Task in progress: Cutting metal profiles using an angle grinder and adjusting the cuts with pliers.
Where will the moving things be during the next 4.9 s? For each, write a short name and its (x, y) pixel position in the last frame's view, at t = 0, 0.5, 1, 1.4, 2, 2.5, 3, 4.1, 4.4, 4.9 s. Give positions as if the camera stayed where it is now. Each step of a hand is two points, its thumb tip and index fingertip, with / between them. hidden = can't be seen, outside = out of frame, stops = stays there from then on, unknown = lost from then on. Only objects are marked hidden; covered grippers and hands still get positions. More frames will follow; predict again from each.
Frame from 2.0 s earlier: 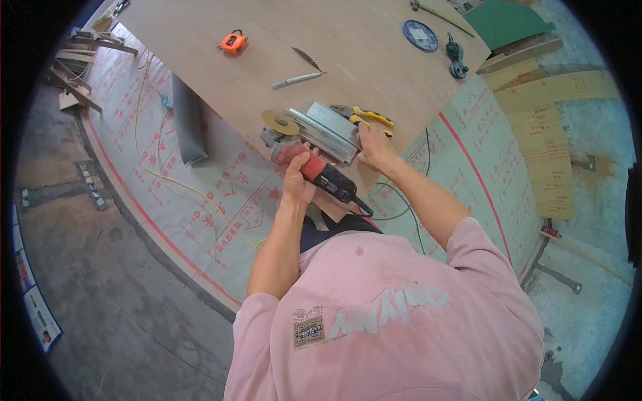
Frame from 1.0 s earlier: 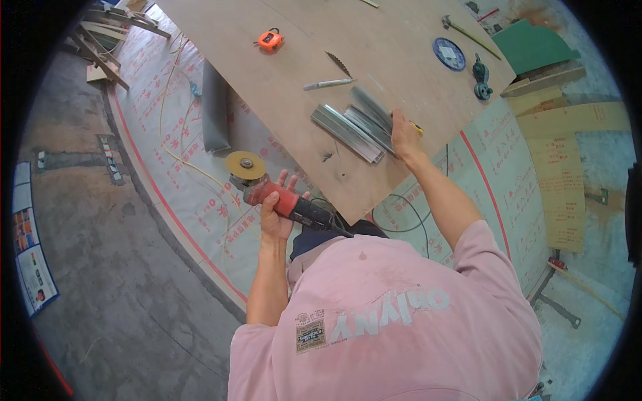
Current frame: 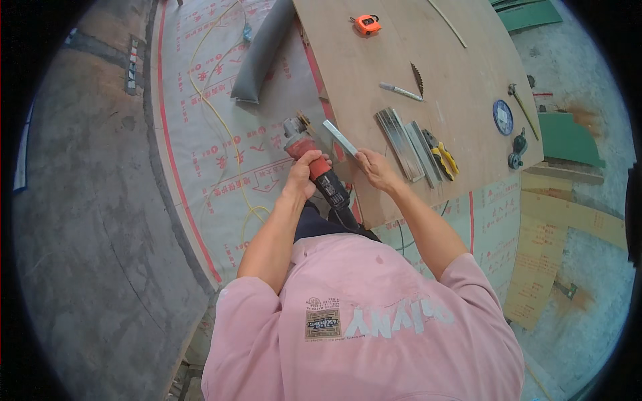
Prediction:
red and black angle grinder: (318, 166) (324, 166) (329, 157) (332, 157) (335, 156) (336, 157) (337, 159) (338, 162) (322, 163) (326, 165)
left hand: (318, 152)/(320, 153) (327, 151)/(327, 152) (329, 139)/(330, 139) (332, 141)/(328, 140) (335, 139)/(331, 138) (336, 140)/(333, 138) (336, 144)/(333, 141) (336, 145)/(338, 144) (320, 147)/(322, 144) (327, 151)/(327, 147)
right hand: (357, 153)/(355, 157) (358, 153)/(356, 157) (357, 153)/(355, 158) (358, 153)/(357, 157) (359, 152)/(357, 156) (359, 152)/(357, 158) (358, 152)/(355, 157) (361, 153)/(360, 152) (366, 161)/(366, 134) (355, 177)/(356, 154)

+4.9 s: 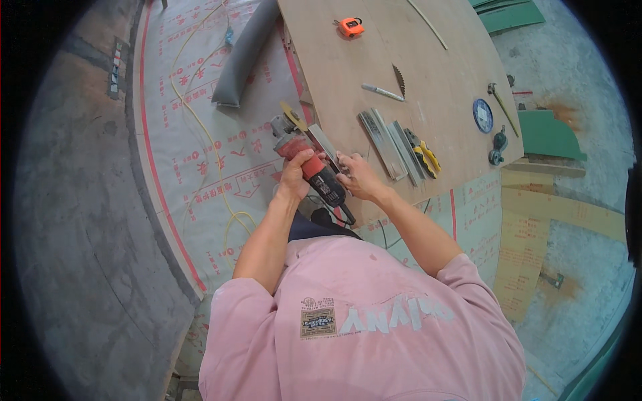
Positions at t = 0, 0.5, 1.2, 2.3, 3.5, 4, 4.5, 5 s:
red and black angle grinder: (311, 165) (310, 168) (310, 167) (312, 170) (314, 165) (322, 165) (324, 157) (325, 158)
short silver metal profile: (326, 148) (327, 148) (326, 149) (326, 148) (332, 140) stops
left hand: (312, 152)/(311, 148) (310, 151)/(311, 148) (309, 153)/(315, 148) (310, 157)/(313, 151) (316, 149)/(318, 151) (325, 148)/(326, 150) (325, 139)/(324, 140) (325, 141)/(324, 141)
right hand: (340, 177)/(340, 154) (339, 177)/(339, 155) (339, 177)/(338, 154) (340, 175)/(337, 151) (344, 151)/(342, 156) stops

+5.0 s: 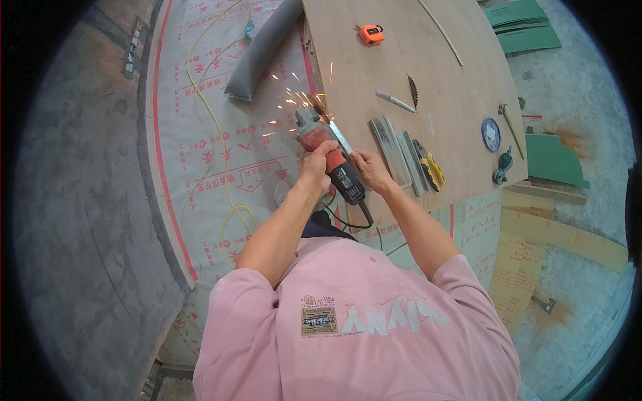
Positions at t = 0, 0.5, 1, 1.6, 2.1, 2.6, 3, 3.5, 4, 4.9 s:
red and black angle grinder: (333, 158) (336, 160) (336, 162) (322, 164) (322, 165) (321, 164) (321, 165) (321, 169) (312, 166) (312, 169)
short silver metal profile: (343, 140) (344, 141) (344, 143) (345, 141) (338, 146) (337, 148) (338, 148) (337, 149) (383, 136) hidden
short silver metal profile: (411, 163) (411, 163) (411, 163) (411, 163) (411, 163) (411, 163) (411, 163) (411, 163) (411, 163) (388, 148)
left hand: (335, 142)/(334, 142) (337, 144)/(337, 144) (337, 146)/(336, 146) (324, 147)/(327, 146) (323, 149)/(326, 148) (324, 149)/(325, 147) (324, 153)/(326, 150) (322, 154)/(327, 153) (313, 153)/(315, 142) (313, 154)/(319, 153)
right hand: (351, 154)/(348, 157) (352, 153)/(349, 157) (351, 151)/(346, 158) (359, 161)/(361, 140) (345, 177)/(347, 151) (345, 177)/(347, 152) (345, 176)/(347, 152) (344, 176)/(345, 151) (380, 169)/(387, 147) (396, 158)/(392, 158)

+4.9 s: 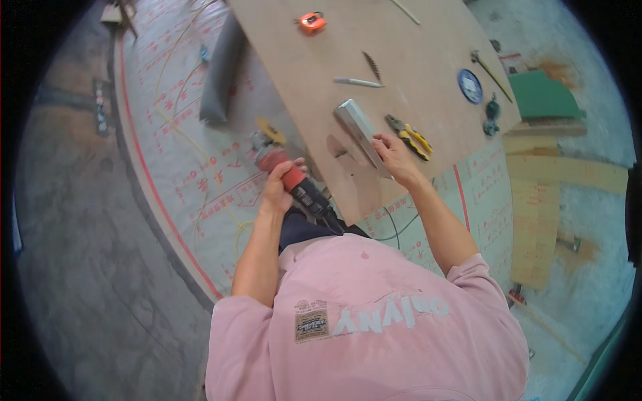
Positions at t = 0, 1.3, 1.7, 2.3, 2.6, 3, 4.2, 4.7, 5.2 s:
red and black angle grinder: (291, 176) (295, 167) (302, 163) (307, 157) (306, 157) (308, 159) (313, 163) (300, 170) (298, 169)
short silver metal profile: (362, 133) (317, 141) (318, 141) (315, 137) (315, 137) (316, 137) (317, 136) (315, 145) (312, 146)
left hand: (287, 163)/(295, 158) (297, 148)/(298, 149) (304, 145)/(304, 146) (303, 141)/(303, 141) (303, 141)/(304, 142) (304, 143)/(306, 143) (308, 147)/(311, 147) (297, 155)/(298, 150) (297, 156)/(299, 152)
right hand: (372, 142)/(369, 142) (325, 147)/(324, 148) (325, 146)/(324, 148) (325, 146)/(323, 152) (326, 146)/(324, 152) (326, 147)/(324, 151) (326, 146)/(323, 148) (329, 170)/(325, 144) (326, 173)/(322, 148)

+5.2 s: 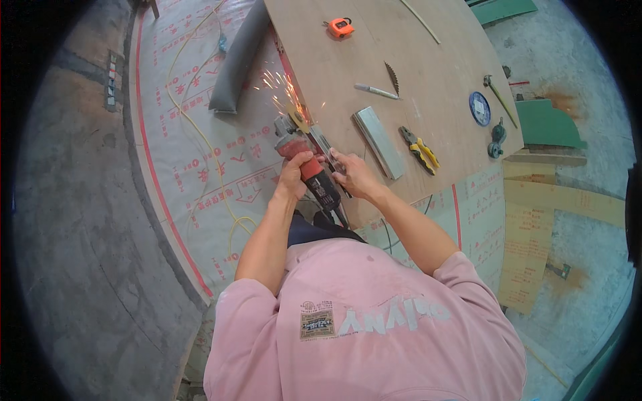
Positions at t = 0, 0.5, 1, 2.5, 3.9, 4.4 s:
right hand: (336, 175)/(334, 150) (336, 175)/(334, 150) (336, 175)/(334, 149) (335, 175)/(332, 150) (334, 175)/(335, 171) (334, 173)/(335, 171)

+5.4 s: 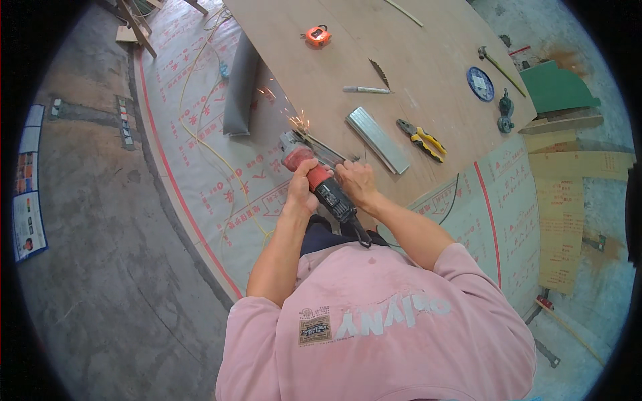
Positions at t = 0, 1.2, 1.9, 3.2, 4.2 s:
red and black angle grinder: (316, 176) (285, 189) (309, 178) (314, 169) (318, 169)
left hand: (314, 160)/(317, 162) (278, 174)/(289, 175) (305, 161)/(310, 163) (311, 154)/(312, 154) (313, 155)/(316, 153)
right hand: (340, 174)/(342, 174) (345, 155)/(343, 153) (335, 161)/(335, 165) stops

